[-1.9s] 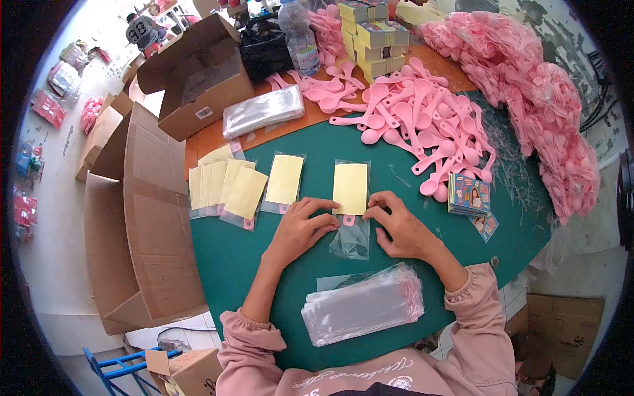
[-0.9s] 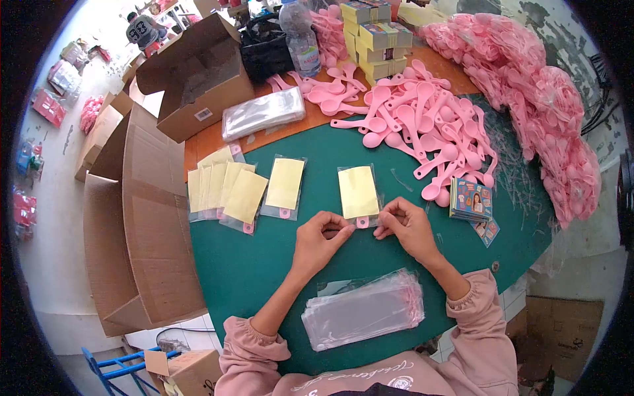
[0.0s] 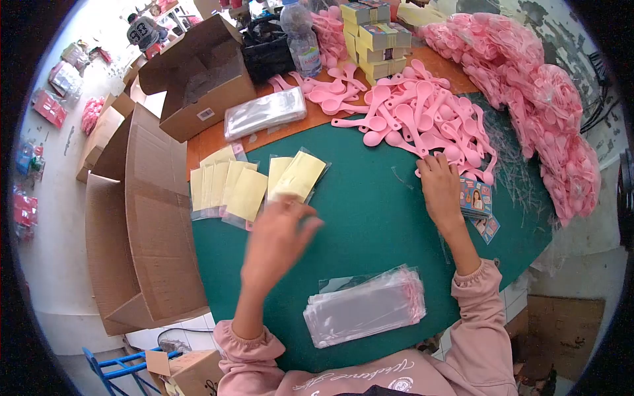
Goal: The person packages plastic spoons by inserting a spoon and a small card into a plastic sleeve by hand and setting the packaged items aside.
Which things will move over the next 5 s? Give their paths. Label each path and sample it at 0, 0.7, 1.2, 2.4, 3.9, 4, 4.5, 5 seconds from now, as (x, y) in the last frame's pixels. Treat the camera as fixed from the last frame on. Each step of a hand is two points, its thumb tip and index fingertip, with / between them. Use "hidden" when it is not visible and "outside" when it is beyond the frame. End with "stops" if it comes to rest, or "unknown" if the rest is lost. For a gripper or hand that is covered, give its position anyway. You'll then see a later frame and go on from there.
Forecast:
pink plastic spoon: hidden (410, 206) (400, 240) (353, 254) (341, 261) (345, 264) (369, 246) (378, 200)
clear plastic sleeve: hidden (372, 268) (364, 265) (363, 249) (357, 252) (360, 255) (377, 237) (384, 198)
picture card with yellow back: hidden hidden hidden hidden (405, 234) (400, 242) (379, 233) (380, 194)
left hand: (317, 224)/(308, 214) (372, 254)/(370, 250) (361, 250)/(358, 246) (370, 215)/(384, 230) (371, 225)/(377, 231) (378, 233)/(383, 235) (351, 254)/(365, 211) (341, 207)/(318, 171)
right hand: (423, 173)/(423, 164) (428, 184)/(429, 177) (399, 218)/(401, 213) (407, 262)/(378, 241) (425, 219)/(427, 209) (409, 231)/(414, 221) (399, 230)/(403, 219) (396, 204)/(398, 197)

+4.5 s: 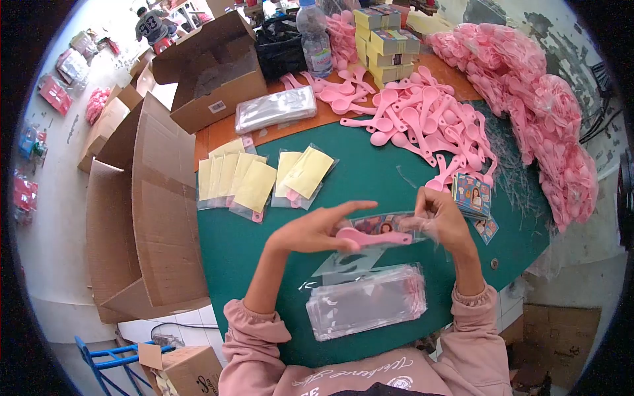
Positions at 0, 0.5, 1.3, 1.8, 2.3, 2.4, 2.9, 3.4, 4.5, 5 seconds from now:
pink plastic spoon: (374, 239) (385, 195) (380, 199) (377, 202) (379, 197) (379, 197) (378, 196) (380, 200) hidden hidden
clear plastic sleeve: (382, 230) (391, 193) (370, 189) (372, 198) (373, 196) (373, 195) (372, 194) (373, 194) (300, 161) (300, 161)
picture card with yellow back: (384, 227) (387, 189) (369, 179) (372, 189) (372, 186) (372, 185) (371, 186) (373, 191) (299, 158) (299, 158)
clear plastic sleeve: (347, 263) (347, 263) (347, 263) (347, 263) (347, 263) (347, 263) (347, 263) (347, 263) (347, 263) (369, 245)
left hand: (357, 245)/(372, 205) (349, 201)/(328, 165) (349, 205)/(343, 190) (362, 232)/(364, 198) (368, 229)/(381, 228) (369, 228)/(380, 223) (361, 228)/(362, 213) (362, 223)/(356, 220) (360, 232)/(362, 211) (370, 236)/(369, 223)
right hand: (404, 224)/(408, 214) (402, 199)/(404, 192) (360, 239)/(364, 228) (396, 256)/(400, 248) (425, 219)/(424, 180) (395, 227)/(392, 207) (388, 222)/(391, 213) (390, 209)/(394, 210) (422, 208)/(420, 193) (500, 234)/(498, 232)

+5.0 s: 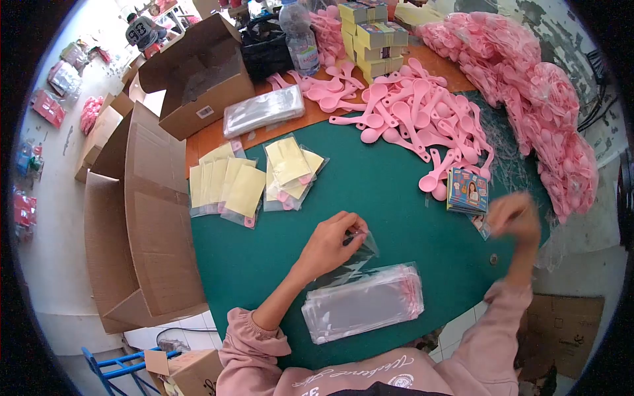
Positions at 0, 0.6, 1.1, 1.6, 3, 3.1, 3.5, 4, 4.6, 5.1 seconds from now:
clear plastic sleeve: (354, 253) (352, 244) (350, 246) (348, 244) (341, 253) (341, 252) (340, 253) (353, 245) (333, 211) (333, 208)
pink plastic spoon: (437, 172) (437, 172) (437, 172) (437, 172) (430, 167) (422, 161) (394, 190) (371, 222) (348, 210) (345, 218)
left hand: (362, 237)/(361, 224) (362, 233)/(360, 224) (362, 234)/(361, 224) (361, 233)/(361, 224) (360, 231)/(365, 219) (360, 230)/(364, 221) (361, 219)/(362, 212) (368, 215)/(375, 206) (341, 182)/(363, 197) (340, 192)/(363, 206)
right hand: (498, 231)/(495, 229) (429, 213)/(424, 204) (525, 144)/(515, 140) (428, 225)/(424, 202) (449, 162)/(444, 156) (446, 158)/(444, 152) (422, 173)/(421, 174) (392, 194)/(397, 187) (341, 125)/(351, 121) (314, 104)/(315, 89)

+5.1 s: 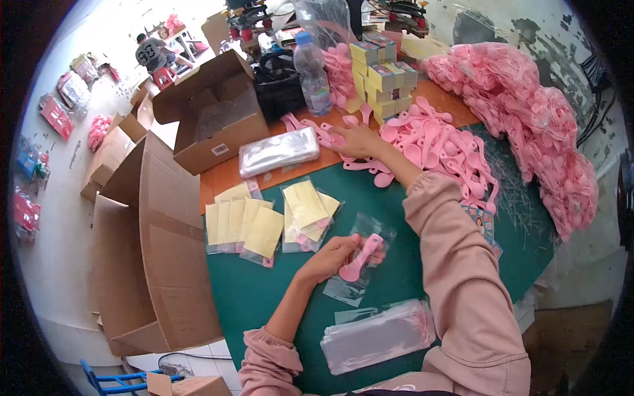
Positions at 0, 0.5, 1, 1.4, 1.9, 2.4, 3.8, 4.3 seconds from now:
clear plastic sleeve: (361, 259) (360, 260) (355, 268) (362, 263) (357, 258) (356, 276) (387, 294) (399, 278)
pink plastic spoon: (361, 257) (361, 260) (359, 262) (363, 261) (359, 257) (352, 270) (378, 303) (391, 290)
picture card with yellow back: hidden hidden hidden hidden hidden (480, 225) (410, 281) (395, 269)
bunch of pink plastic spoons: (345, 137) (390, 203) stops
few pink plastic spoons: (296, 122) (296, 122) (297, 119) (326, 140) (373, 174) (377, 180) (377, 180) hidden
left hand: (358, 235)/(378, 247) (358, 238)/(373, 252) (364, 242)/(366, 261) (363, 240)/(377, 252) (353, 232)/(374, 243) (333, 247)/(363, 258) (411, 283)/(413, 254) (369, 290)/(371, 252)
right hand: (328, 147)/(328, 130) (338, 158)/(355, 156) (288, 125)/(294, 119) (329, 131)/(327, 132) (401, 222)/(380, 200) (490, 205)/(497, 196) (407, 283)/(411, 272) (415, 282)/(423, 277)

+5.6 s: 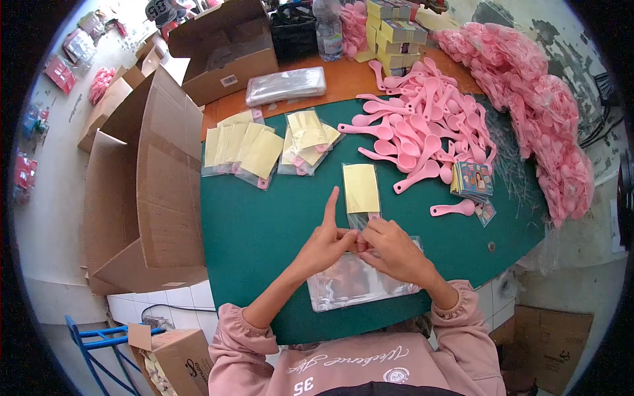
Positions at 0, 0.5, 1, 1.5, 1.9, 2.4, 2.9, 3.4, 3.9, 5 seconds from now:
clear plastic sleeve: (362, 200) (360, 198) (363, 190) (360, 184) (358, 183) (358, 182) (358, 185) (357, 185) (310, 182) (310, 182)
pink plastic spoon: (369, 202) (366, 201) (369, 191) (368, 192) (366, 189) (366, 189) (365, 193) (365, 193) hidden (305, 190)
picture card with yellow back: (361, 188) (358, 187) (361, 178) (359, 178) (357, 177) (358, 177) (358, 180) (358, 180) (313, 179) (313, 179)
pink plastic spoon: (418, 176) (418, 176) (418, 176) (418, 176) (418, 176) (418, 176) (418, 176) (418, 176) (419, 176) (430, 219)
left hand: (351, 234)/(333, 190) (358, 227)/(366, 220) (354, 212)/(361, 216) (354, 219)/(352, 206) (355, 211)/(350, 208) (354, 208)/(351, 208) (351, 209)/(346, 210) (348, 205)/(341, 199) (292, 179)/(284, 159) (379, 248)/(379, 238)
right hand: (362, 254)/(364, 247) (488, 168)/(488, 164) (384, 218)/(383, 205) (384, 217)/(387, 206) (379, 210)/(381, 202) (376, 212)/(378, 206) (376, 203)/(377, 205) (377, 202)/(378, 194) (408, 191)/(399, 179) (440, 189)/(438, 186)

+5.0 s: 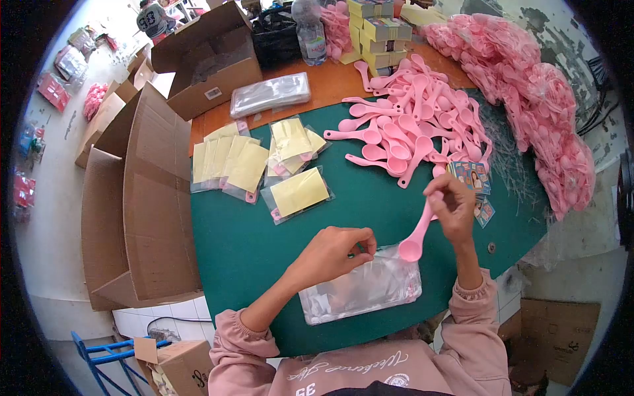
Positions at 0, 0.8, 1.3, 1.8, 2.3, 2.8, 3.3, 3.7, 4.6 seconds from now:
pink plastic spoon: (423, 226) (395, 210) (382, 218) (337, 236) (339, 238) (356, 252) (377, 225) (369, 213) (365, 206)
clear plastic sleeve: (359, 265) (362, 244) (369, 227) (356, 218) (354, 222) (370, 243) (386, 218) (360, 208) (357, 202)
picture card with yellow back: (474, 176) (474, 176) (474, 176) (471, 178) (415, 186) (393, 230) (381, 214) (358, 198) (354, 192)
left hand: (369, 259)/(369, 249) (369, 233)/(366, 214) (365, 216)/(374, 221) (357, 195)/(370, 202) (364, 204)/(374, 210) (381, 231)/(377, 195) (351, 229)/(361, 193) (347, 220)/(332, 194) (352, 234)/(321, 194)
right hand: (431, 195)/(429, 191) (423, 191)/(426, 185) (412, 191)/(414, 179) (485, 169)/(489, 166) (445, 174)/(448, 171) (385, 236)/(389, 222) (402, 218)/(408, 211) (378, 241)/(367, 210) (365, 256)/(368, 243)

